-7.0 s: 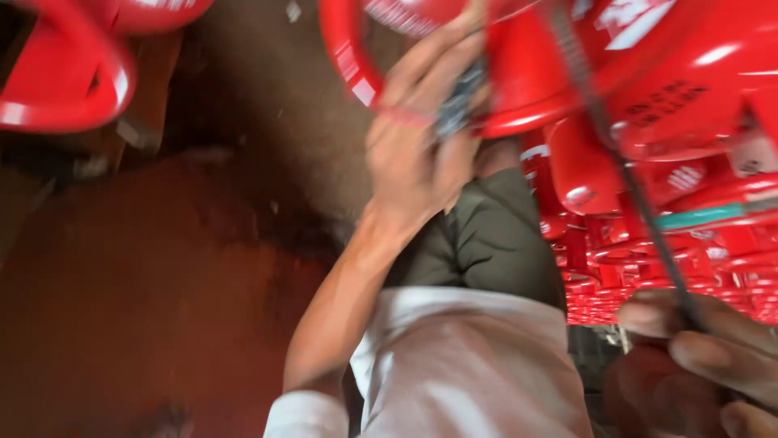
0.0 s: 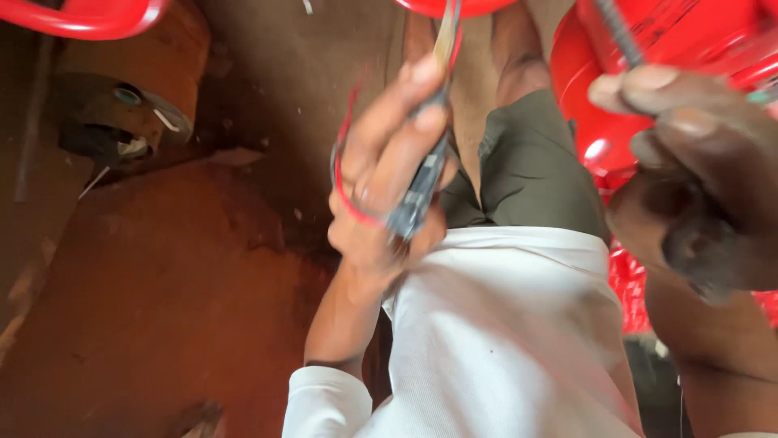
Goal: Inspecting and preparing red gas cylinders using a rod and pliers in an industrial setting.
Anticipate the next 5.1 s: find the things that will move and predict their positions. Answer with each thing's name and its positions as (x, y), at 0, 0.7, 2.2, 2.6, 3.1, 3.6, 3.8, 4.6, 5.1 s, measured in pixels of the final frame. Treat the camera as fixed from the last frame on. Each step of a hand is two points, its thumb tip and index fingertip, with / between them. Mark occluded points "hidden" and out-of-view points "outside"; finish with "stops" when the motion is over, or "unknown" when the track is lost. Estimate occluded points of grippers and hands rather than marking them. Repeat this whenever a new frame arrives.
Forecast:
long ribbed metal rod: (622, 39) outside outside (492, 412) outside outside outside (440, 206) (476, 264)
inspection light probe with red wires: (435, 109) (408, 174) (325, 154) (235, 310) (204, 289) outside outside (364, 65) (364, 65)
right hand: (698, 123)/(759, 102) outside outside (575, 361)/outside outside outside outside unknown

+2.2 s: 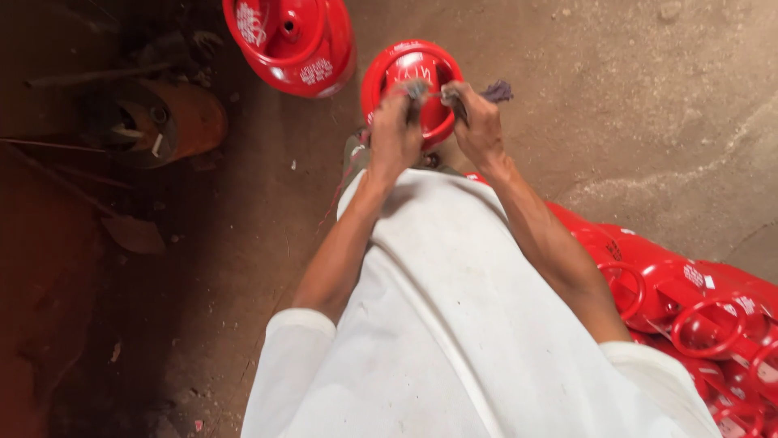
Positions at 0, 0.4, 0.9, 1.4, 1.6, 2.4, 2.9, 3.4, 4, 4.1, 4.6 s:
long ribbed metal rod: (451, 100) (445, 97) (447, 119) (426, 111) (423, 100) (399, 169) (420, 150) (426, 158) (427, 143) (428, 142) (436, 139)
inspection light probe with red wires: (416, 91) (415, 71) (262, 128) (368, 134) (371, 138) (381, 148) stops
thin hooked metal rod: hidden hidden hidden hidden hidden (618, 201) (545, 296) (586, 257) (520, 181) (521, 178) (510, 177)
left hand: (422, 95)/(423, 85) (421, 82)/(422, 71) (176, 159)/(188, 150) (282, 213)/(298, 206) (292, 208)/(300, 211) (468, 123)/(473, 117) (485, 112)/(484, 108) (450, 112)/(461, 102) (440, 116)/(440, 101) stops
right hand: (454, 100)/(447, 86) (456, 106)/(445, 86) (469, 140)/(461, 124) (453, 150)/(441, 129) (450, 153)/(435, 125) (508, 174)/(522, 160) (514, 290)/(522, 294) (573, 255)/(571, 253) (511, 199)/(510, 197) (510, 195)/(509, 194) (504, 196)/(503, 195)

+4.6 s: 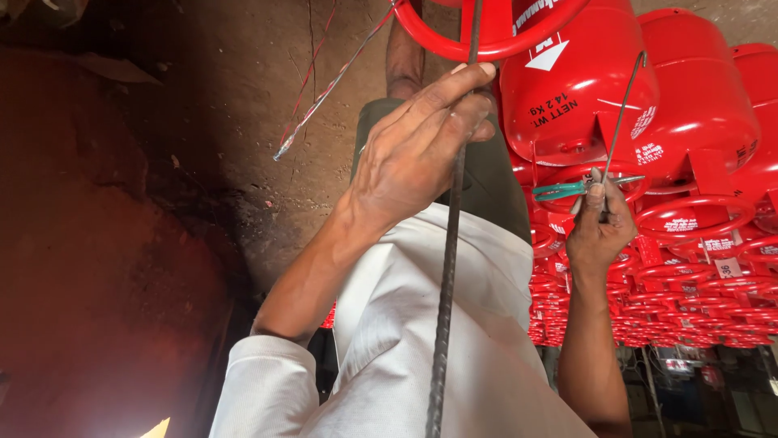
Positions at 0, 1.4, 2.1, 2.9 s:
long ribbed metal rod: (452, 231) (449, 228) (435, 225) (429, 209)
thin hooked metal rod: (619, 124) (550, 101) (515, 64) (508, 51)
left hand: (478, 123)/(478, 100) (493, 145)/(503, 119) (505, 113)/(504, 107) (492, 102)/(495, 106)
right hand: (595, 189)/(593, 172) (543, 149)/(559, 116) (497, 110)/(506, 79) (506, 88)/(506, 52)

